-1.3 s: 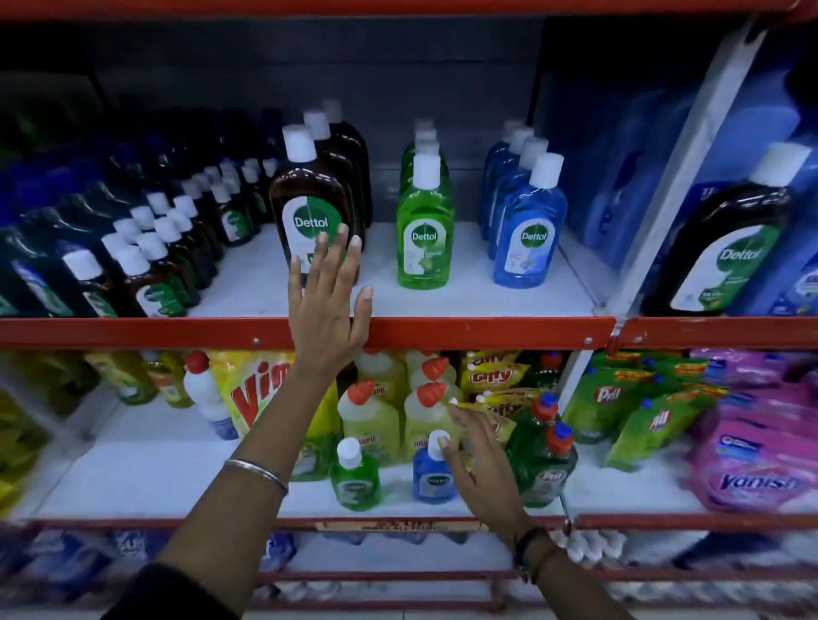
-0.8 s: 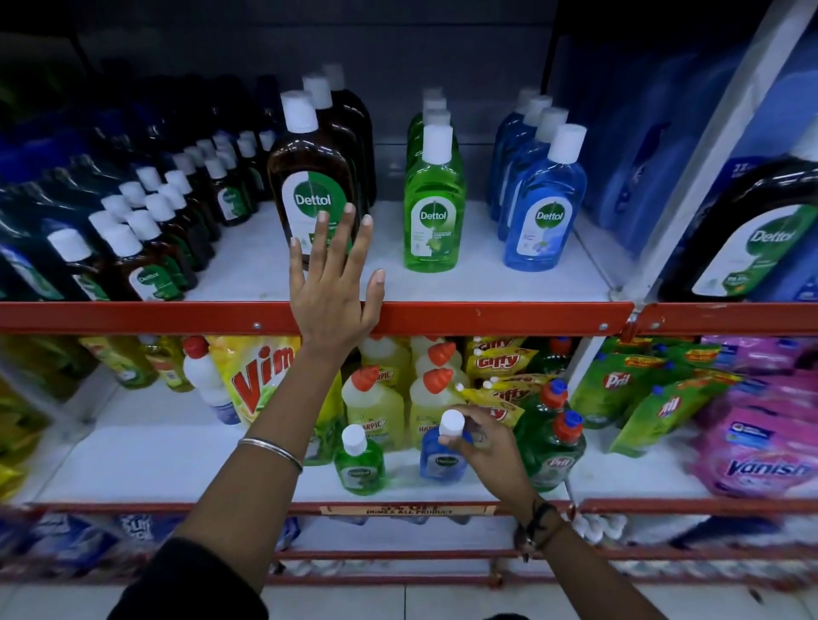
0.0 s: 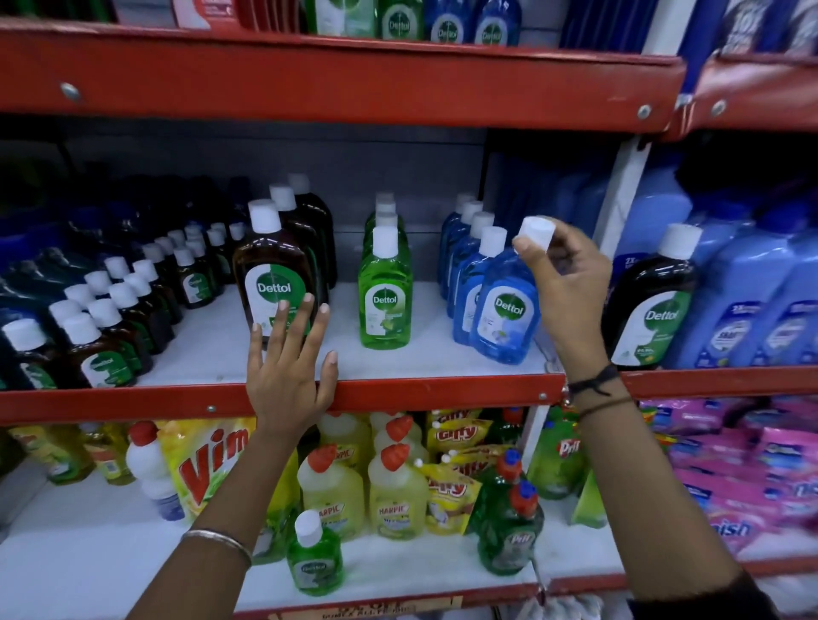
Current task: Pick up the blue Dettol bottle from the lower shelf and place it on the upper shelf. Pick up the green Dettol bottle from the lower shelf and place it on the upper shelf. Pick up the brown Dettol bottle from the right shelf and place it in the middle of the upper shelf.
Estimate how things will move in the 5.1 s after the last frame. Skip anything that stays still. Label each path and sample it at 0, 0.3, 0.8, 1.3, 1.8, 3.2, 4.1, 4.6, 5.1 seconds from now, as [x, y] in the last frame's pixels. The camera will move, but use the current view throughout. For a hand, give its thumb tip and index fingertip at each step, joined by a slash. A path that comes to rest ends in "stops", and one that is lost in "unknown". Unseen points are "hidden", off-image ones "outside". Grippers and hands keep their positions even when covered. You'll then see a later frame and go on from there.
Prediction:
blue Dettol bottle: [509, 303] [501, 320] stops
green Dettol bottle: [314, 557] [314, 557] [314, 557] [314, 557] [329, 543] [392, 319] stops
large brown Dettol bottle: [652, 308] [652, 308] [652, 308] [652, 308] [652, 308] [652, 308] [642, 311] [644, 303] [336, 323]
left hand: [327, 343]/[316, 301] [326, 344]/[316, 301] [327, 348]/[316, 303] [321, 348]/[309, 303] [322, 348]/[312, 304] [320, 349]/[313, 306] [344, 342]/[332, 300] [304, 347]/[292, 305] [209, 338]/[201, 299]
right hand: [519, 238]/[528, 226] [499, 265]/[511, 250] [487, 298]/[515, 268] [333, 521]/[335, 490] [322, 525]/[325, 496] [397, 278]/[413, 250] [671, 254]/[673, 238] [671, 204]/[699, 188] [296, 214]/[337, 202]

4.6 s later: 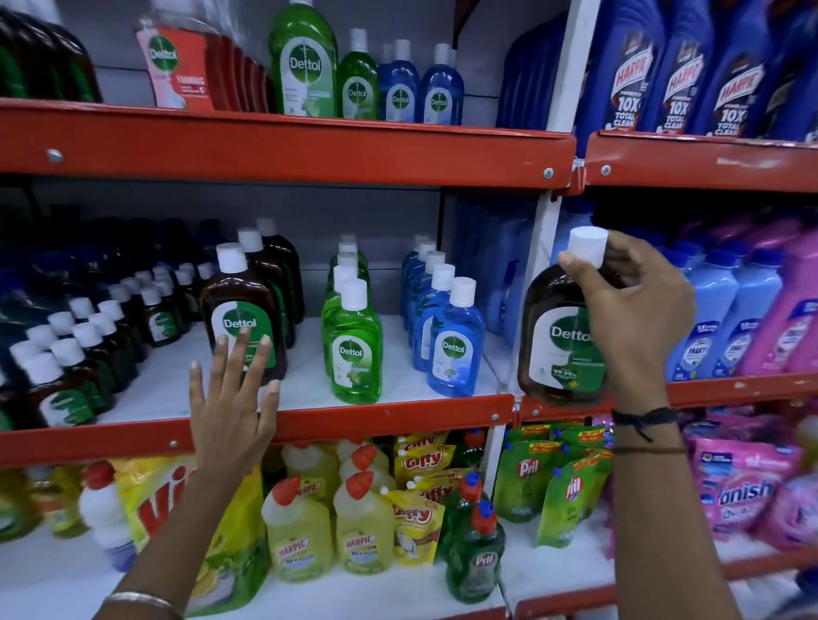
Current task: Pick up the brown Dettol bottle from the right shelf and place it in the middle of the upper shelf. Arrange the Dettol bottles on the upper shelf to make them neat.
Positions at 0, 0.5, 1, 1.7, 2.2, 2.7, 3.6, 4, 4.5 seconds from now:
large brown Dettol bottle: [567, 327] [299, 353] [240, 343] [241, 343] [232, 341] stops
left hand: [269, 378]/[258, 338] [175, 372]/[168, 335] [179, 371]/[164, 327] [159, 357]/[175, 313] [151, 353]/[171, 313] [291, 332]/[314, 312] [297, 343]/[317, 312] [419, 333]/[427, 312] [422, 335]/[433, 315]
right hand: [569, 246]/[593, 233] [258, 258]/[296, 246] [195, 271]/[233, 262] [273, 346]/[275, 332] [269, 344]/[264, 331] [375, 354]/[391, 329] [408, 339]/[377, 328] [504, 357]/[499, 332] [517, 334]/[474, 324]

